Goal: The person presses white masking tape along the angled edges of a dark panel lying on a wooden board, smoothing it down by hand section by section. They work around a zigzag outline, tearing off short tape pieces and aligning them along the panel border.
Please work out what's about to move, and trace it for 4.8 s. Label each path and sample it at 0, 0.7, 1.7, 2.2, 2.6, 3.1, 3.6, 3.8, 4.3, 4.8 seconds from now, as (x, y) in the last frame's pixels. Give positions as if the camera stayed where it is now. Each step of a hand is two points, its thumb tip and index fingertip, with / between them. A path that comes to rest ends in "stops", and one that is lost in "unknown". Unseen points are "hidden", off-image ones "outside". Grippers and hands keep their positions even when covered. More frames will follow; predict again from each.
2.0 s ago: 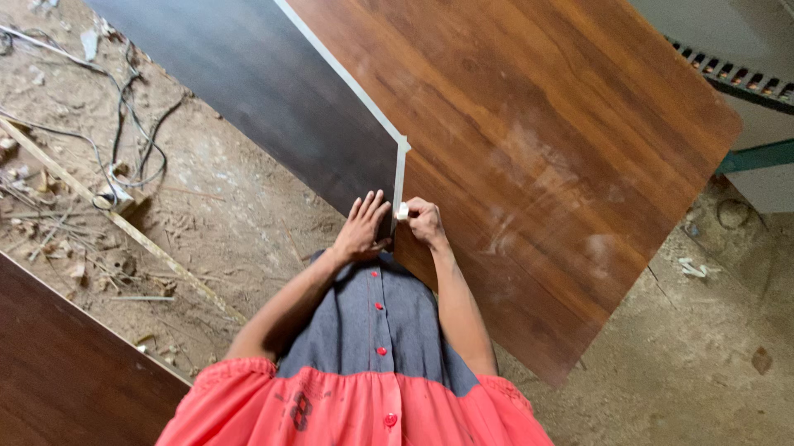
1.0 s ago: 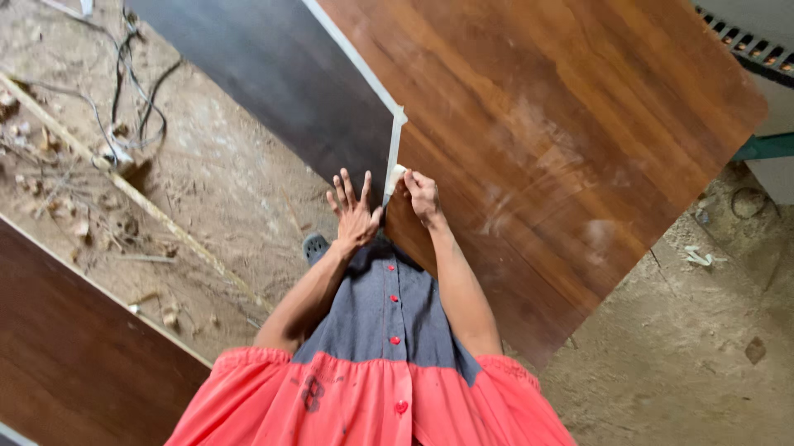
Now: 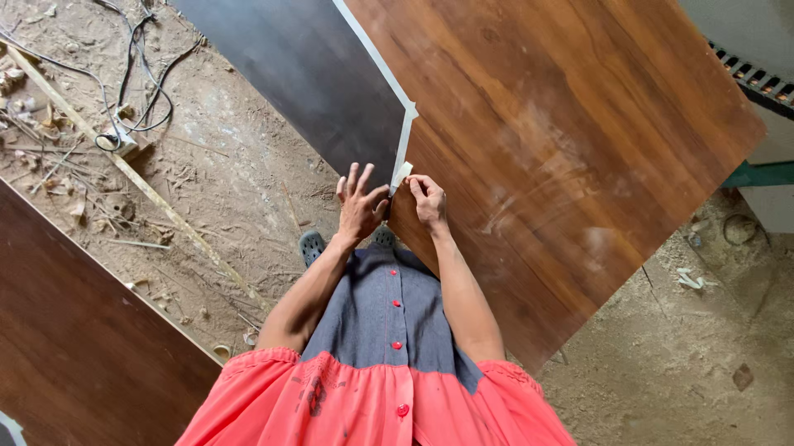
left hand: (389, 201)/(390, 185) (394, 193)/(394, 189) (393, 200)/(390, 189) (398, 192)/(396, 186) (393, 191)/(398, 181) (401, 189)/(399, 170) (405, 183)/(407, 175) (406, 179)/(408, 171) (402, 174)/(392, 166) (400, 171)/(405, 163)
right hand: (411, 175)/(406, 176) (410, 183)/(409, 178) (392, 188)/(400, 187) (404, 182)/(405, 168) (400, 188)/(398, 170) (393, 175)/(398, 175) (399, 185)/(405, 170) (399, 183)/(408, 164) (406, 165)/(399, 159) (393, 165)/(400, 160)

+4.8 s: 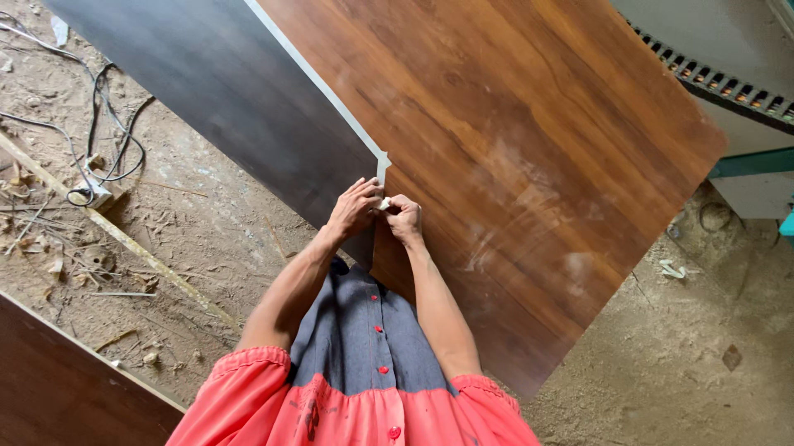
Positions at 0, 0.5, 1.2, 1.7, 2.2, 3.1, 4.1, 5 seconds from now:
short white masking tape strip: (383, 198) (382, 195) (392, 188) (396, 182) (393, 174) (394, 168) (407, 160) (387, 152)
left hand: (380, 210)/(384, 201) (386, 203)/(385, 193) (390, 212)/(390, 190) (388, 201)/(395, 180) (386, 204)/(379, 176) (386, 178)/(387, 166) (400, 159)/(389, 158) (380, 168)/(376, 167)
right hand: (372, 205)/(378, 200) (376, 210)/(386, 202) (384, 187)/(387, 189) (377, 198)/(393, 184) (380, 177)/(386, 179) (375, 172)/(389, 164) (397, 154)/(398, 160) (389, 160)/(406, 136)

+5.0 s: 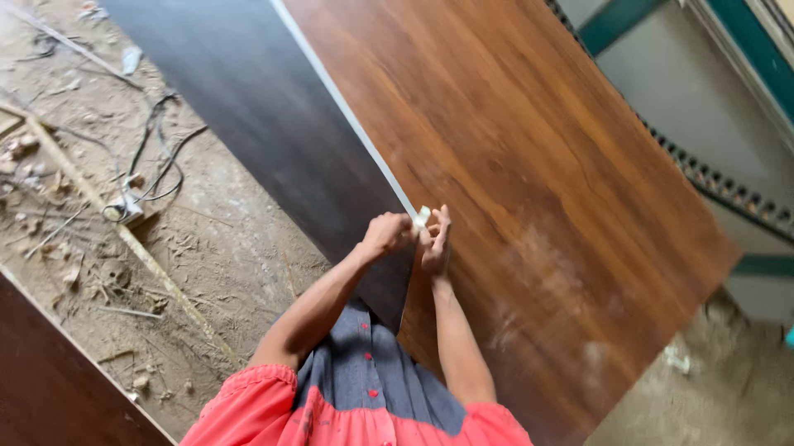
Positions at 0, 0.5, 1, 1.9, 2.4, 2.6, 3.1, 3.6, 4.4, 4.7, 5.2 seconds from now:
short white masking tape strip: (423, 219) (359, 194) (254, 132) outside outside outside hidden hidden hidden hidden hidden
left hand: (412, 232)/(407, 230) (361, 197)/(352, 196) (217, 168)/(219, 175) outside outside outside outside/(105, 6) outside outside outside outside
right hand: (424, 228)/(442, 207) (370, 175)/(363, 191) (242, 128)/(243, 119) outside outside outside outside outside outside outside outside

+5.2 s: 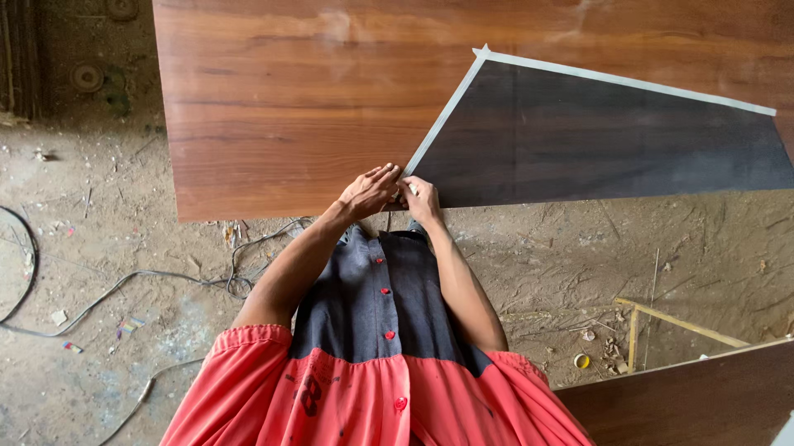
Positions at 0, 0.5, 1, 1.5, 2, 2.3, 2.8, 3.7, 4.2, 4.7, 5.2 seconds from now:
longer white masking tape strip: (442, 120) (443, 117) (441, 118) (446, 112) (445, 115) (447, 112) (445, 116) (448, 112) (450, 106) stops
left hand: (397, 199)/(406, 174) (401, 190)/(402, 176) (396, 187)/(396, 174) (387, 192)/(399, 172) (389, 192)/(403, 175) (395, 191)/(402, 180) (408, 187)/(404, 172) (407, 181)/(420, 166) (411, 169)/(415, 162) (418, 165)/(419, 157) (413, 175)/(420, 160)
right hand: (394, 178)/(393, 179) (381, 198)/(395, 176) (387, 184)/(393, 177) (383, 184)/(391, 186) (386, 198)/(396, 182) (389, 189)/(401, 179) (391, 171)/(401, 177) (395, 185)/(409, 166) (403, 163)/(416, 163) (412, 151)/(415, 150) (417, 149)/(418, 149)

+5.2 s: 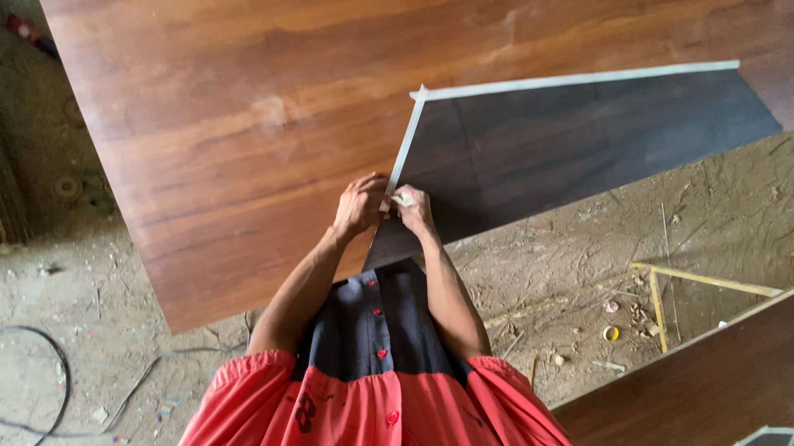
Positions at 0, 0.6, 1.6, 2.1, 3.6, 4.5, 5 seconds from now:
short white masking tape strip: hidden hidden hidden hidden (417, 172) (429, 150) hidden
longer white masking tape strip: (403, 151) (400, 162) (398, 172) (400, 171) (398, 177) (405, 167) (404, 165)
left hand: (388, 217)/(391, 201) (389, 196)/(385, 190) (394, 187)/(401, 165) (398, 183)/(407, 171) (399, 170)/(398, 164) (396, 168)/(401, 138) (410, 144)/(408, 133)
right hand: (385, 192)/(386, 192) (387, 193)/(387, 191) (388, 174)/(399, 182) (397, 178)/(398, 183) (399, 166)/(406, 165) (412, 141)/(416, 139) (418, 143)/(416, 141)

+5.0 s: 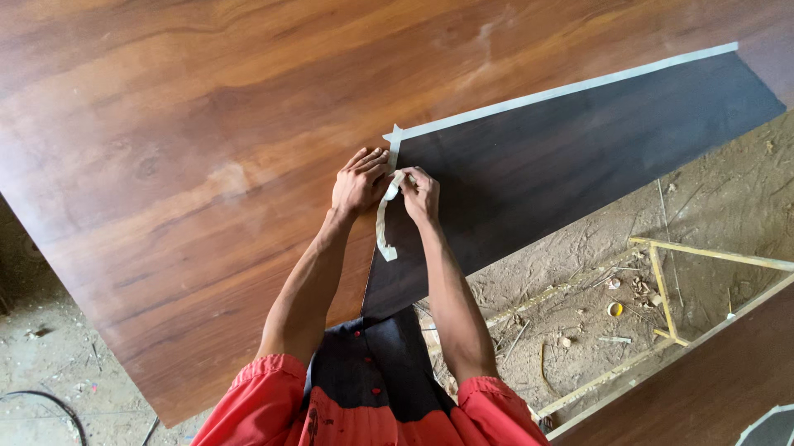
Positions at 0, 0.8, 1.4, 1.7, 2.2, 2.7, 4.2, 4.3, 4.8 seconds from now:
left hand: (390, 175)/(387, 163) (389, 182)/(387, 162) (388, 167)/(391, 150) (390, 163)/(392, 151) (390, 168)/(394, 148) (392, 170)/(391, 138) (395, 153)/(392, 115) (391, 160)/(385, 118) (383, 164)/(355, 126)
right hand: (399, 173)/(397, 171) (394, 172)/(397, 169) (397, 162)/(403, 164) (396, 152)/(403, 158) (389, 169)/(398, 156) (400, 157)/(401, 153) (429, 105)/(429, 115) (426, 105)/(428, 111) (427, 120)/(428, 107)

